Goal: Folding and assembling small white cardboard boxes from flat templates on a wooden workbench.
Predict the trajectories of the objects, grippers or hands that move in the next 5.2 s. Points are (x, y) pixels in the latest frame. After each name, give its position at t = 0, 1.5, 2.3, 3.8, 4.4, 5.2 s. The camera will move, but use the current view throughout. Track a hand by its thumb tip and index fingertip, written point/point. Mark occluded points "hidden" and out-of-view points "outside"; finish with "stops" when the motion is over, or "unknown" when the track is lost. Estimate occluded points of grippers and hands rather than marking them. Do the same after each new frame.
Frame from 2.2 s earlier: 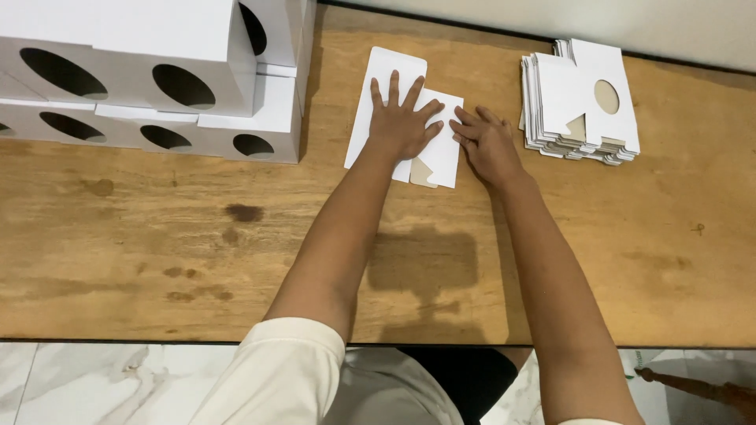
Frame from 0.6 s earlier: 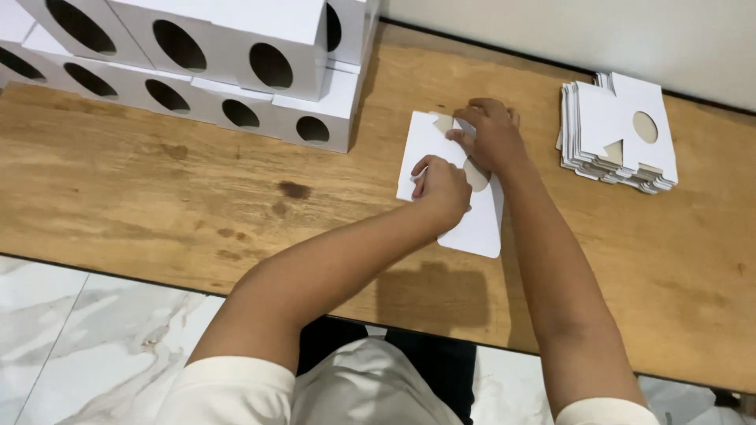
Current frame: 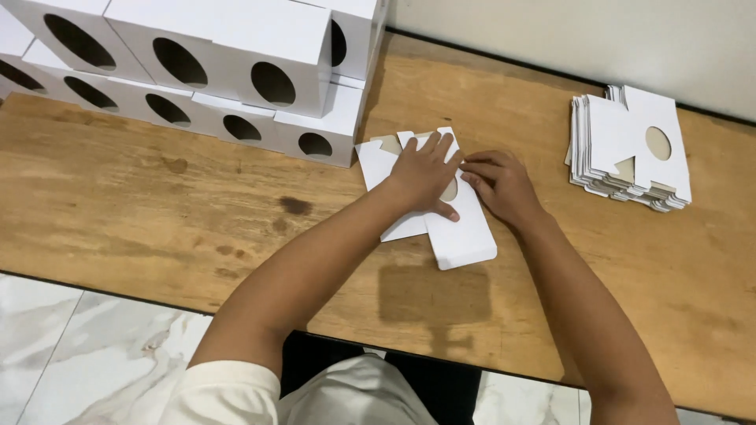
white cardboard box template with oval window: (429, 195) (426, 199) (442, 197) (513, 60) (549, 57) (581, 54)
left hand: (457, 218)/(458, 156) (456, 213)/(456, 162) (470, 209)/(470, 157) (454, 31)/(508, 26) (500, 100)/(532, 44) (507, 7)/outside
right hand: (466, 174)/(461, 167) (473, 214)/(470, 210) (470, 273)/(471, 227) (478, 103)/(499, 52) (532, 114)/outside (650, 116)/(624, 174)

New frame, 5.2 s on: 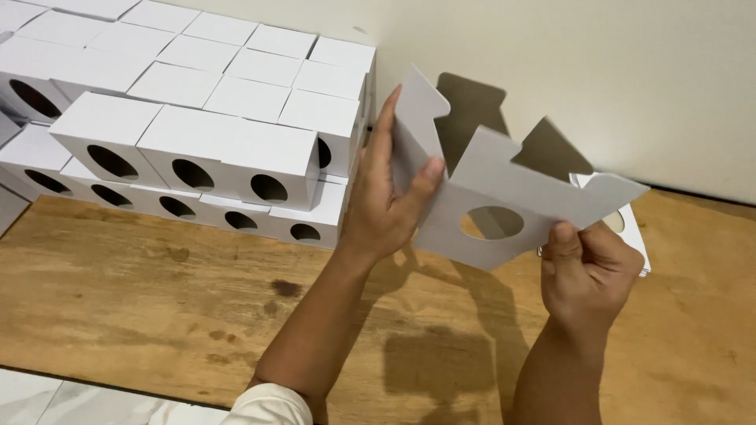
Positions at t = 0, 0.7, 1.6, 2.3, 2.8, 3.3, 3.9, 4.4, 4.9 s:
white cardboard box template with oval window: (502, 183) (511, 215) (528, 226) (500, 207) (510, 201) (508, 198) (487, 195) (499, 202) (495, 220)
left hand: (438, 159)/(397, 87) (470, 270)/(453, 180) (486, 297)/(453, 205) (452, 208)/(440, 160) (469, 212)/(452, 167) (476, 209)/(452, 167) (444, 195)/(432, 151) (466, 193)/(446, 157) (465, 186)/(453, 163)
right hand: (565, 225)/(560, 266) (580, 299)/(579, 219) (575, 241)/(604, 234) (522, 265)/(519, 238) (476, 239)/(473, 257) (501, 234)/(476, 256) (529, 228)/(503, 233) (482, 241)/(480, 249) (506, 238)/(487, 247)

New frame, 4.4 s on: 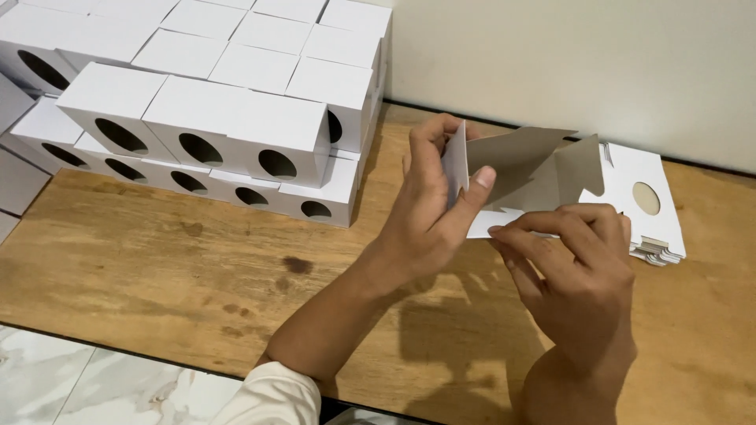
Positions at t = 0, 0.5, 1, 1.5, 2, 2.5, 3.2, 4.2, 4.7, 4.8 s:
white cardboard box template with oval window: (522, 183) (516, 203) (550, 209) (543, 196) (542, 232) (552, 252) (570, 184) (535, 168) (568, 157) (553, 164)
left hand: (486, 173)/(465, 133) (485, 165)/(473, 139) (535, 272)/(503, 110) (515, 261)/(482, 92) (495, 295)/(496, 183) (510, 283)/(532, 212) (537, 220)/(513, 152) (508, 200)/(484, 196) (520, 195)/(494, 170) (479, 173)/(457, 170)
right hand: (501, 225)/(498, 234) (528, 222)/(507, 231) (575, 238)/(562, 226) (558, 309)/(667, 270) (614, 336)/(635, 242) (657, 297)/(655, 203) (612, 210)/(646, 207) (542, 221)/(531, 194) (534, 223)/(619, 177) (539, 225)/(594, 181)

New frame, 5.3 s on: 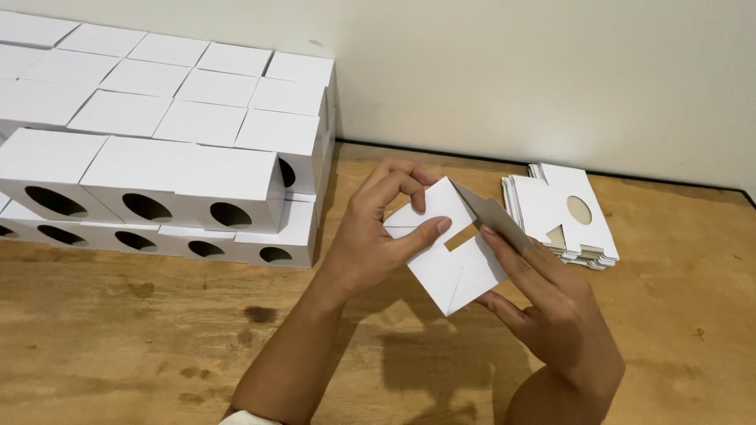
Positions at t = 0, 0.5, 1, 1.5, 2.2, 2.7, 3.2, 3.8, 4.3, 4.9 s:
white cardboard box template with oval window: (455, 244) (435, 241) (486, 198) (462, 184) (452, 177) (458, 178) (454, 180) (468, 176) (473, 171) (485, 170)
left hand: (443, 220)/(417, 215) (420, 201)/(405, 210) (442, 212)/(406, 164) (436, 225)/(406, 177) (460, 254)/(441, 203) (462, 261)/(440, 210) (455, 262)/(428, 202) (470, 265)/(442, 213) (455, 251)/(433, 202) (460, 253)/(432, 200)
right hand: (474, 288)/(491, 234) (449, 285)/(456, 236) (479, 251)/(525, 205) (542, 262)/(566, 219) (485, 259)/(524, 235) (488, 255)/(536, 234) (493, 258)/(570, 181) (509, 232)/(549, 181) (516, 242)/(528, 188) (498, 240)/(556, 189)

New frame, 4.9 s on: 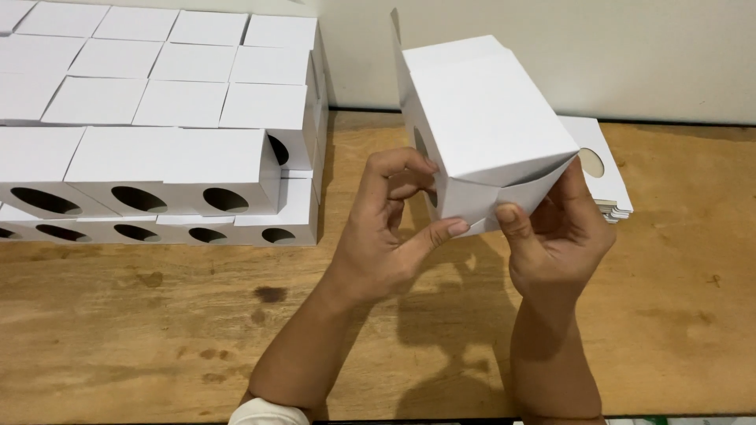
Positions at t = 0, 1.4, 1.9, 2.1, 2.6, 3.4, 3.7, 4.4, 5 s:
white cardboard box template with oval window: (487, 132) (418, 245) (417, 241) (417, 243) (421, 229) (434, 243) (439, 248) (421, 259) (414, 259)
left hand: (464, 225)/(430, 171) (411, 287)/(411, 277) (406, 283)/(403, 271) (402, 282)/(403, 276) (395, 271)/(367, 235) (412, 301)/(423, 291) (404, 299)/(422, 298) (417, 310)/(397, 304) (411, 304)/(398, 294)
right hand: (504, 206)/(566, 145) (431, 281)/(429, 272) (447, 276)/(449, 263) (447, 276)/(448, 272) (459, 264)/(464, 257) (455, 287)/(467, 257) (440, 297)/(447, 265) (430, 300)/(432, 294) (443, 281)/(449, 289)

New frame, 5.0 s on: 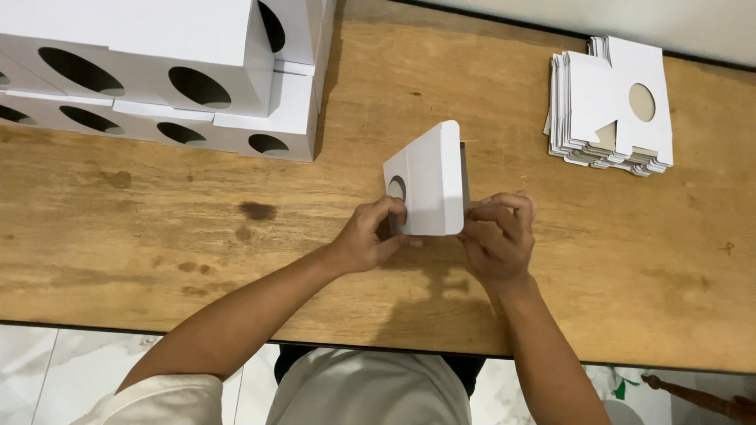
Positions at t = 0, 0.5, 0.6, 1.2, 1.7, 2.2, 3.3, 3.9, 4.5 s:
white cardboard box template with oval window: (425, 189) (430, 188) (428, 185) (439, 197) (444, 195) (453, 198) (434, 191) (442, 193) (421, 191)
left hand: (413, 238)/(402, 226) (416, 239)/(401, 228) (414, 236)/(399, 226) (418, 249)/(413, 224) (415, 241)/(415, 219) (416, 231)/(415, 213) (392, 186)/(400, 170) (401, 206)/(404, 171) (393, 193)/(382, 160)
right hand: (455, 218)/(460, 227) (459, 227)/(460, 228) (457, 228)/(457, 225) (430, 243)/(453, 216) (424, 242)/(462, 207) (433, 244)/(452, 215) (460, 248)/(476, 198) (448, 246)/(461, 200) (443, 227)/(428, 225)

